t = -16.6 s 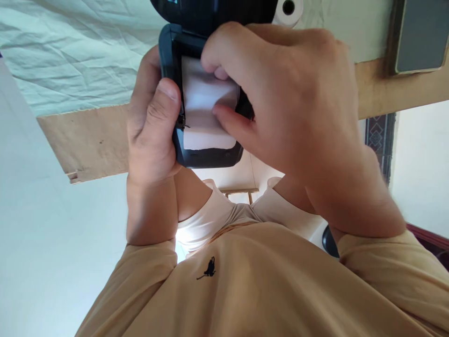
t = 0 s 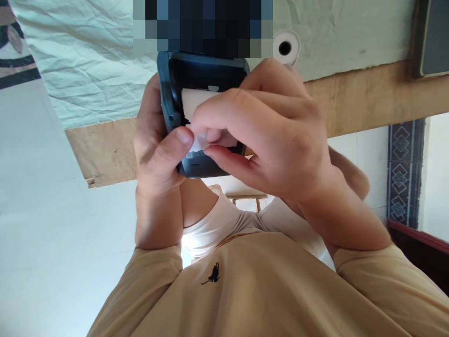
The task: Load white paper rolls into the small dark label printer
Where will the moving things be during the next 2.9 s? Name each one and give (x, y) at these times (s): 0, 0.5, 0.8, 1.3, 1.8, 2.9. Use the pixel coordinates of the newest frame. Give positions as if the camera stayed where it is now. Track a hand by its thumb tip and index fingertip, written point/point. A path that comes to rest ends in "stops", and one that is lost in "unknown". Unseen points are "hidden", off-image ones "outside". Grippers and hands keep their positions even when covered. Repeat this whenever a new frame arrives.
small dark label printer: hidden (205, 104) (208, 110) (206, 113) (210, 112) (219, 116)
white paper roll: (201, 112) (211, 124) (217, 150) (211, 157) (214, 154) (218, 148)

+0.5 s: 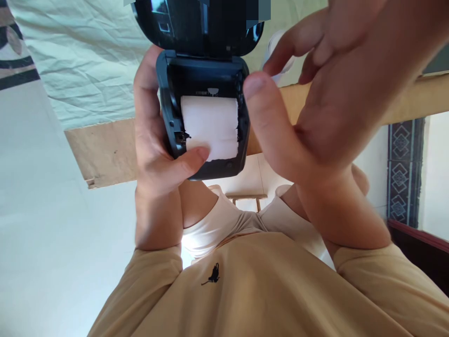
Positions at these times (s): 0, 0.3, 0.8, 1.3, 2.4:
small dark label printer: (205, 105) (207, 111) (205, 114) (209, 113) (218, 116)
white paper roll: (210, 124) (217, 150) (210, 157) (213, 154) (217, 149)
left hand: (169, 127)/(94, 2) (147, 128)/(78, 1) (192, 148)/(192, 83) (188, 148)/(190, 89) unknown

